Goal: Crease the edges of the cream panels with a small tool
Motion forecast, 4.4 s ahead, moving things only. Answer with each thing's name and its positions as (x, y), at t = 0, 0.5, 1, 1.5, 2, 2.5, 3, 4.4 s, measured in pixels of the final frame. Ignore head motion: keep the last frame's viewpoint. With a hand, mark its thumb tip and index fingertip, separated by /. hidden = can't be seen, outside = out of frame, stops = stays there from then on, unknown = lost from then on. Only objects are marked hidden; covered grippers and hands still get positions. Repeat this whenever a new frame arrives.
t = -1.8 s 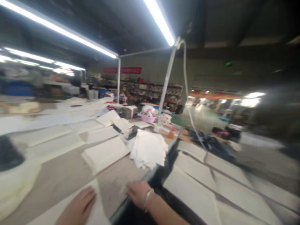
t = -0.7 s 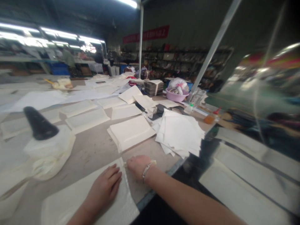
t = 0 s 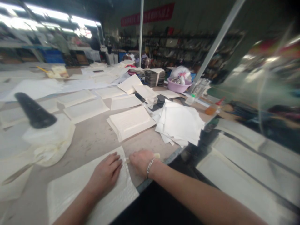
cream panel: (91, 187) (91, 188) (92, 191) (92, 190) (92, 190) (91, 191) (91, 192) (94, 196)
small cream creasing tool: (129, 160) (128, 157) (129, 160) (125, 147) (131, 166) (132, 172) (132, 182) (132, 187)
left hand: (119, 167)/(122, 162) (119, 166)/(122, 163) (120, 167)/(122, 163) (120, 167)/(122, 162) (119, 167)/(122, 163) (120, 167)/(122, 163) (120, 167)/(122, 164) (116, 165)/(117, 158)
right hand: (133, 162)/(133, 162) (133, 160)/(131, 160) (134, 163)/(132, 163) (130, 150)/(128, 149) (136, 169)/(134, 168) (140, 179)/(137, 177) (139, 188)/(134, 186) (138, 188)/(136, 190)

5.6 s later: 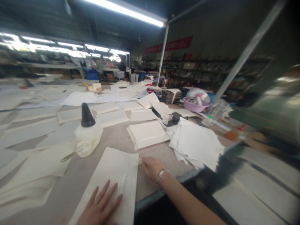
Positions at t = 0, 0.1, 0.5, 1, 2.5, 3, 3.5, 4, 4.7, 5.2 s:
cream panel: (112, 187) (112, 185) (112, 183) (112, 185) (112, 186) (111, 187) (113, 187) (119, 178) (120, 180) (117, 173)
small cream creasing tool: (141, 162) (137, 157) (132, 153) (134, 155) (129, 201) (133, 159) (141, 171) (139, 176) (144, 187) (150, 174)
left hand: (113, 218)/(121, 197) (117, 224)/(125, 203) (117, 219)/(125, 204) (115, 216)/(125, 204) (113, 224)/(123, 212) (114, 223)/(122, 212) (118, 221)/(126, 209) (127, 211)/(135, 199) unknown
right hand: (142, 163)/(143, 164) (138, 157)/(139, 159) (133, 154)/(135, 155) (136, 156)/(138, 157) (136, 205)/(134, 202) (137, 161)/(136, 161) (143, 174)/(144, 176) (141, 177)/(143, 178) (147, 190)/(149, 193) (152, 178)/(152, 181)

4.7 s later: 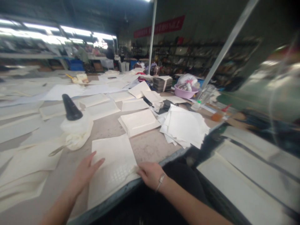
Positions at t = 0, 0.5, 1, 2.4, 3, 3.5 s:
cream panel: (112, 166) (109, 160) hidden (116, 158) (111, 164) (110, 165)
small cream creasing tool: (136, 169) (141, 158) (139, 149) (141, 149) (142, 168) (145, 192)
right hand: (139, 171)/(141, 174) (143, 161)/(143, 164) (141, 150)/(143, 151) (143, 154)/(143, 155) (147, 172)/(146, 170) (151, 196)/(150, 193)

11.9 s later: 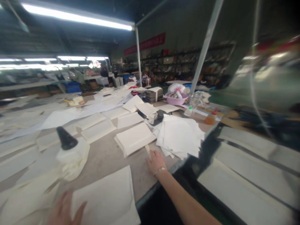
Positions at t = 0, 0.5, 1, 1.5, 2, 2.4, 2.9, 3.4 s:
small cream creasing tool: (148, 150) (141, 159) (132, 166) (133, 172) (136, 189) (137, 200) (132, 167) (136, 195)
cream panel: (104, 200) (101, 203) (101, 205) (100, 206) (101, 209) stops
left hand: (85, 203)/(81, 189) (131, 191)/(132, 178) (128, 191)/(132, 185) (126, 190)/(130, 187) stops
right hand: (147, 159)/(150, 151) (146, 162)/(145, 162) (136, 167)/(136, 167) (139, 175)/(138, 175) (145, 194)/(143, 193) (144, 204)/(143, 201) (138, 170)/(136, 168) (145, 200)/(141, 197)

